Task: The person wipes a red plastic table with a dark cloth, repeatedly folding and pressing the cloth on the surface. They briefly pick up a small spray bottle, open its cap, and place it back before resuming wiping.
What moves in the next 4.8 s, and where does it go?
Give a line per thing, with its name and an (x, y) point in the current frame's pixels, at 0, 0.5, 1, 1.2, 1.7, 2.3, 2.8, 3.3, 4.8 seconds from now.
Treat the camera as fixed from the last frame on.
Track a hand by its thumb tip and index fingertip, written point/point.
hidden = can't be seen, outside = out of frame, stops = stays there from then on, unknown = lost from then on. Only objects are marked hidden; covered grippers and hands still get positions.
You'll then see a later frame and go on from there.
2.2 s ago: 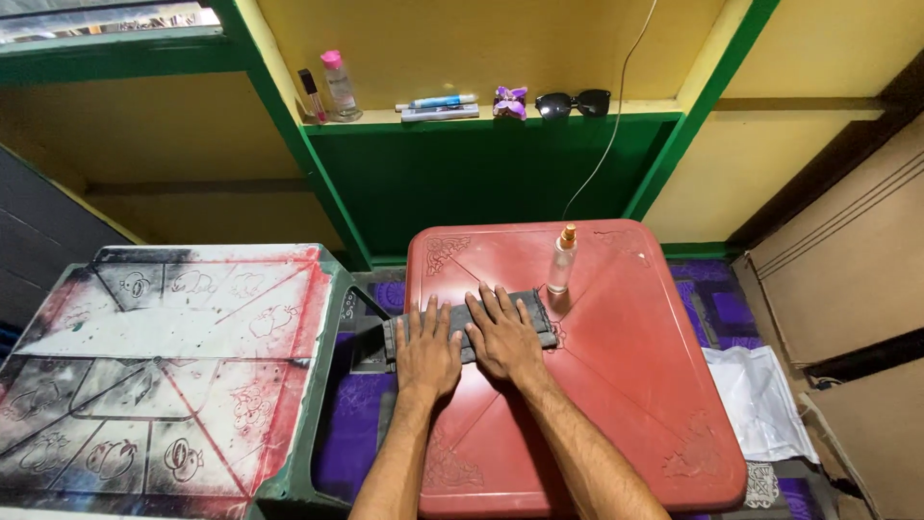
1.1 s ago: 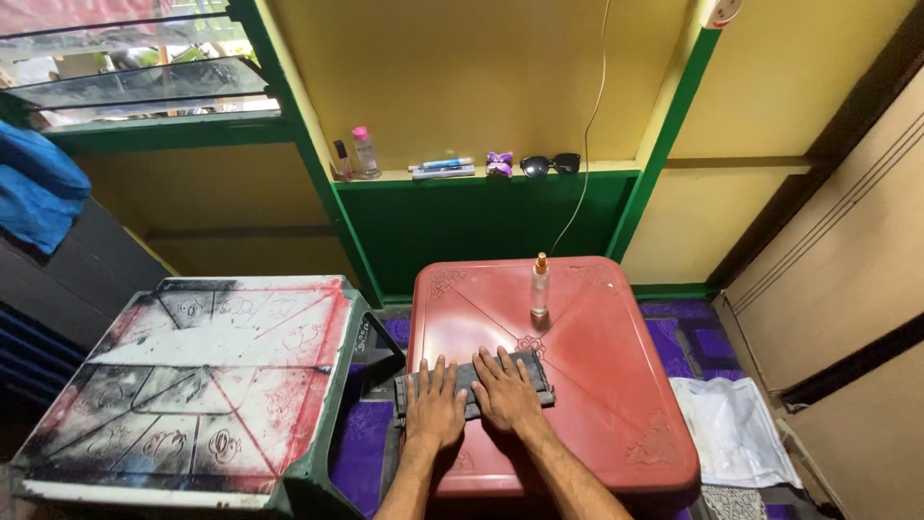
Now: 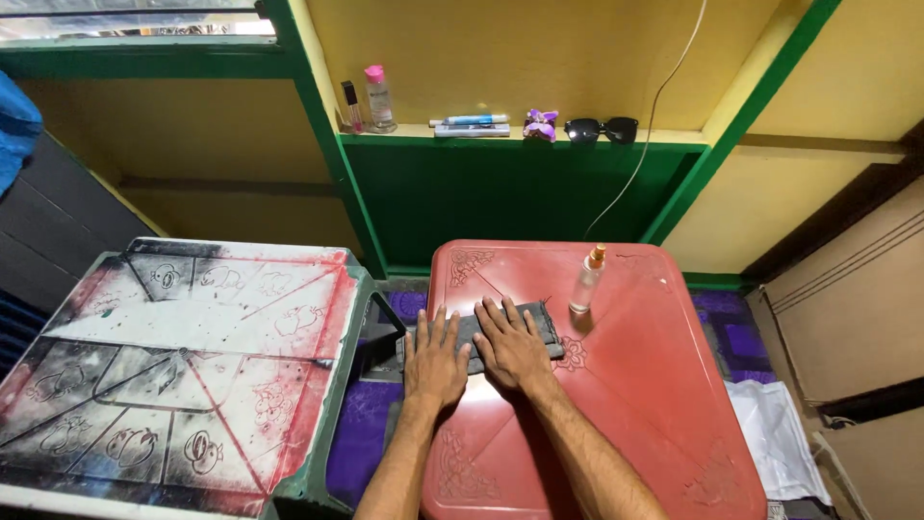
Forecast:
folded dark gray cloth: (478, 339) (479, 330) (493, 389) (503, 415) (515, 435) (510, 360) (511, 332) (516, 377) (515, 352)
left hand: (469, 348)/(457, 314) (469, 339)/(457, 306) (485, 396)/(470, 362) (495, 421)/(478, 387) (506, 428)/(493, 395) (507, 357)/(490, 325) (506, 330)/(491, 298) (512, 375)/(494, 342) (511, 354)/(490, 318)
right hand: (475, 339)/(475, 308) (476, 329)/(477, 299) (494, 390)/(495, 352) (505, 416)/(505, 375) (523, 432)/(521, 393) (512, 356)/(512, 324) (511, 325)/(512, 296) (518, 372)/(518, 339) (514, 347)/(516, 316)

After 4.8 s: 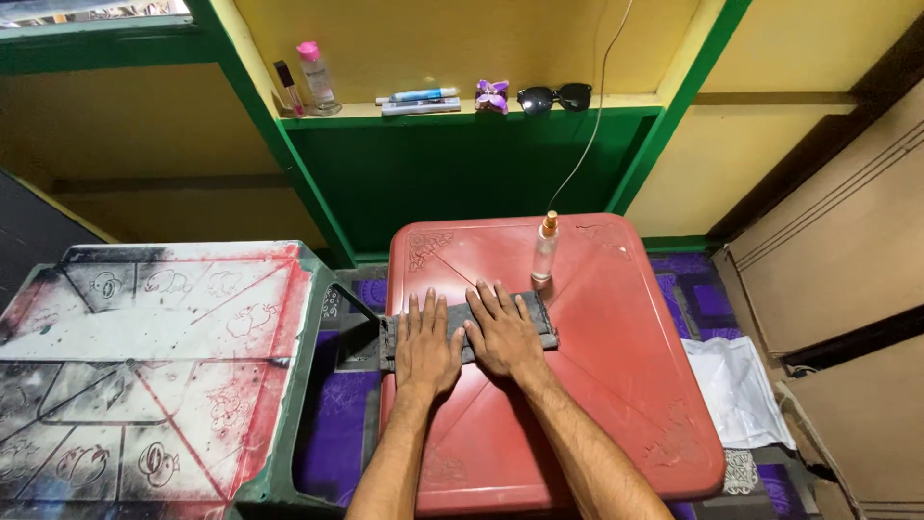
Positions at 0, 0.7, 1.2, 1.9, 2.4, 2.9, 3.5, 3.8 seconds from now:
folded dark gray cloth: (468, 331) (468, 319) (476, 406) (477, 395) (463, 323) (462, 305) (481, 385) (499, 433)
left hand: (464, 332)/(443, 299) (465, 321)/(444, 289) (471, 404)/(448, 365) (474, 394)/(452, 356) (460, 324)/(440, 291) (458, 304)/(439, 275) (473, 381)/(453, 345) (493, 428)/(471, 387)
right hand: (465, 326)/(467, 294) (465, 312)/(467, 282) (479, 400)/(478, 360) (475, 391)/(476, 352) (461, 318)/(463, 287) (460, 297)/(463, 269) (481, 380)/(482, 341) (502, 429)/(502, 387)

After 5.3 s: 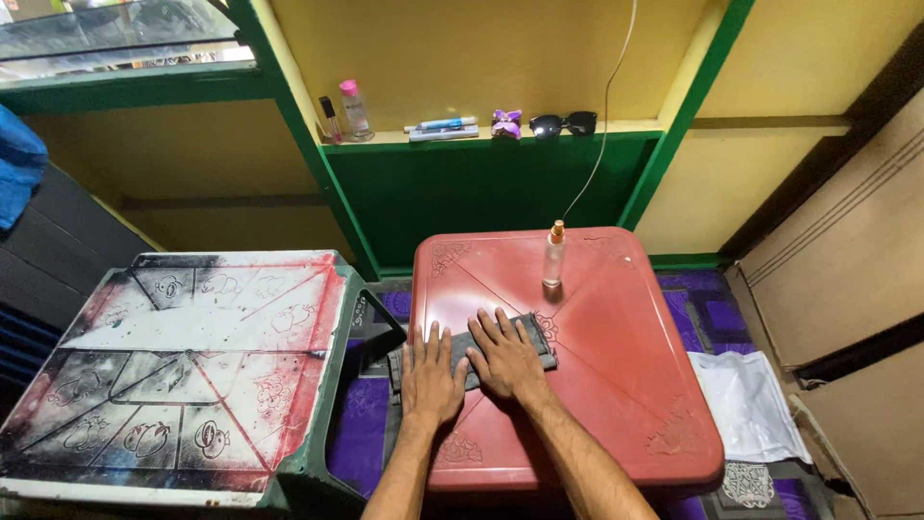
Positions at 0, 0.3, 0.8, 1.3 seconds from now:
folded dark gray cloth: (471, 354) (462, 312) (466, 319) (505, 397)
left hand: (465, 360)/(446, 328) (459, 318)/(442, 290) (462, 322)/(445, 294) (500, 395)/(481, 359)
right hand: (469, 349)/(470, 319) (459, 310)/(461, 281) (462, 314)/(465, 287) (506, 389)/(509, 353)

